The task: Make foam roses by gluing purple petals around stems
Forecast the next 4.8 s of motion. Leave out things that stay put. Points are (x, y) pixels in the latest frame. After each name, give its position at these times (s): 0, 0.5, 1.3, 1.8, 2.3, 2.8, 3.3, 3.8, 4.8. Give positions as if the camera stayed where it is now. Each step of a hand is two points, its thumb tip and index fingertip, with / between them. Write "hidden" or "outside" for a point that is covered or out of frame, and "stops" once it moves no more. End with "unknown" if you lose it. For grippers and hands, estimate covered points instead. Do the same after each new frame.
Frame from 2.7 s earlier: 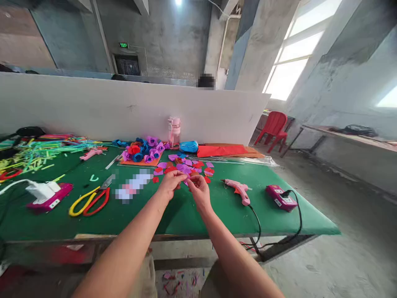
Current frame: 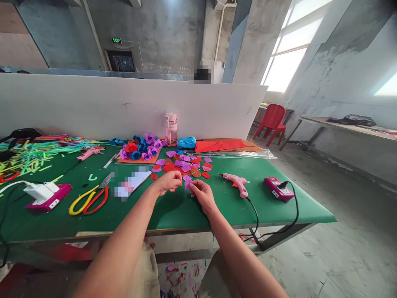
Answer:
pink hot glue gun: (237, 182) (237, 182) (234, 180) (212, 185) (194, 189) stops
purple foam petal: (188, 185) (186, 189) (181, 194) stops
left hand: (183, 184)/(182, 182) (188, 187)/(186, 186) (183, 192)/(180, 191) (179, 193)/(182, 191) stops
right hand: (190, 183)/(191, 187) (204, 183)/(202, 185) (235, 185)/(239, 188) (213, 190)/(213, 194) (195, 198)/(198, 199) (194, 199)/(196, 201) (193, 199)/(196, 202) (193, 199)/(198, 203) (195, 197)/(200, 201)

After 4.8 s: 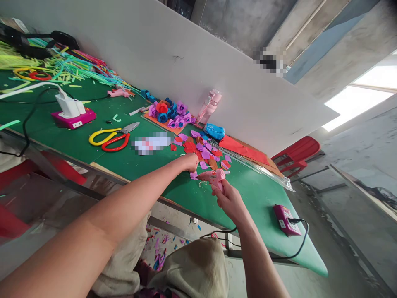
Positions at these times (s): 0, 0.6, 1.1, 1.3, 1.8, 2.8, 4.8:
pink hot glue gun: (213, 177) (214, 178) (217, 177) (224, 179) (225, 184) (213, 181) (261, 196)
purple foam petal: (194, 175) (194, 175) (194, 175) (194, 175) (195, 175) (195, 175) (215, 166)
left hand: (191, 173)/(194, 173) (190, 173)/(194, 173) (190, 172)/(194, 173) (191, 172)/(194, 173) (197, 172)/(196, 172) (196, 175)/(197, 174) (218, 163)/(213, 162)
right hand: (213, 186)/(215, 191) (214, 185)/(215, 190) (217, 185)/(218, 190) (222, 185)/(223, 192) (225, 188)/(221, 189) (211, 187)/(211, 192) (257, 194)/(255, 200)

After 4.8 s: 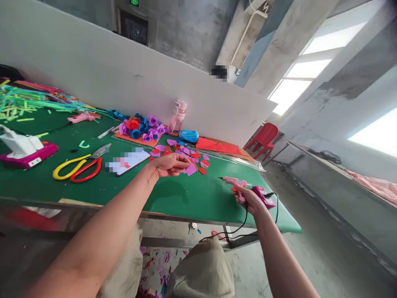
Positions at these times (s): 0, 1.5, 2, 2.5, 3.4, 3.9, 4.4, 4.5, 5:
purple foam petal: (190, 170) (184, 169) (227, 168) (214, 168) (213, 171) (214, 172) (213, 172) (213, 172) (209, 172)
left hand: (191, 167)/(188, 166) (187, 163)/(184, 165) (213, 179)/(213, 186) (205, 181)/(207, 183) (207, 185)/(205, 191) (207, 184)/(207, 190) (207, 185)/(206, 192) stops
right hand: (234, 184)/(235, 190) (188, 164)/(185, 168) (233, 166)/(225, 167) (220, 165)/(213, 168) (220, 168)/(211, 172) (221, 168)/(212, 175) (219, 168)/(210, 172) (218, 168)/(210, 170) (214, 170)/(209, 170)

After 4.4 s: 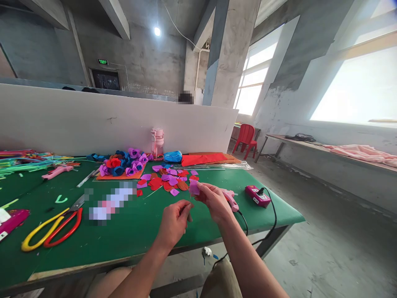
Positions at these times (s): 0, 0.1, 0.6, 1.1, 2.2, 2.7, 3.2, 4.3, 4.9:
purple foam petal: (194, 189) (194, 189) (191, 189) (193, 187) (190, 199) (188, 200) (185, 199) (188, 199) (189, 198)
thin stem stick: (187, 219) (187, 220) (188, 221) (187, 209) (188, 207) (186, 208) hidden hidden hidden
left hand: (193, 204)/(196, 211) (193, 204)/(195, 211) (192, 204)/(193, 214) (192, 203)/(194, 207) (189, 200)/(188, 203) (187, 200)/(185, 201) (184, 199)/(182, 201) (189, 205)/(188, 204) (189, 203)/(190, 204)
right hand: (197, 183)/(192, 189) (197, 183)/(191, 188) (194, 186)/(191, 188) (190, 194)/(190, 189) (190, 208)/(189, 202) (188, 210)/(186, 204) (185, 207)/(187, 208) (188, 207)/(188, 209) (189, 206)/(190, 208)

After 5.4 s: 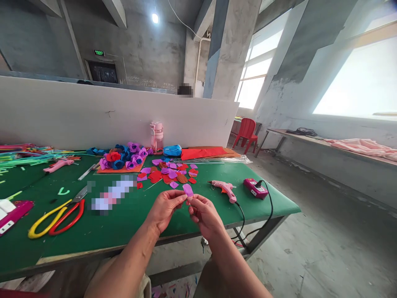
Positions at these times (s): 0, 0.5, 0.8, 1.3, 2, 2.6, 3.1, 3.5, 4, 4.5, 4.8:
purple foam petal: (188, 190) (188, 191) (190, 191) (189, 190) (191, 194) (190, 201) (193, 194) (187, 194) stops
left hand: (189, 196)/(189, 196) (189, 196)/(188, 196) (189, 196)/(189, 196) (189, 195)/(187, 197) (185, 195)/(186, 192) (183, 200)/(188, 204) (183, 192)/(184, 188) (190, 195)/(191, 198) (187, 193)/(187, 197) stops
right hand: (189, 198)/(189, 201) (190, 199)/(190, 202) (190, 200)/(189, 199) (189, 202)/(190, 199) (191, 201)/(191, 204) (190, 207)/(192, 209) (194, 201)/(193, 204) (189, 201)/(187, 204) (190, 202)/(189, 206) (189, 204)/(188, 208) (190, 205)/(189, 208)

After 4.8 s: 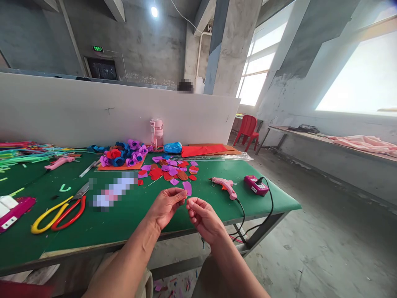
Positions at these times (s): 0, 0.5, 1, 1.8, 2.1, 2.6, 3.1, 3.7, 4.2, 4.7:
left hand: (188, 192)/(186, 194) (189, 192)/(187, 194) (191, 192)/(187, 193) (188, 189)/(191, 195) (190, 190)/(190, 196) (193, 193)/(194, 199) (194, 195)/(193, 200) (195, 194)/(194, 199) (192, 191)/(190, 195) (186, 187)/(186, 188)
right hand: (190, 201)/(189, 204) (190, 202)/(190, 204) (190, 200)/(189, 203) (192, 199)/(191, 200) (190, 198)/(188, 201) (196, 183)/(191, 188) (195, 183)/(192, 189) (189, 190)/(192, 193) (200, 179)/(195, 184) (190, 193)/(190, 198)

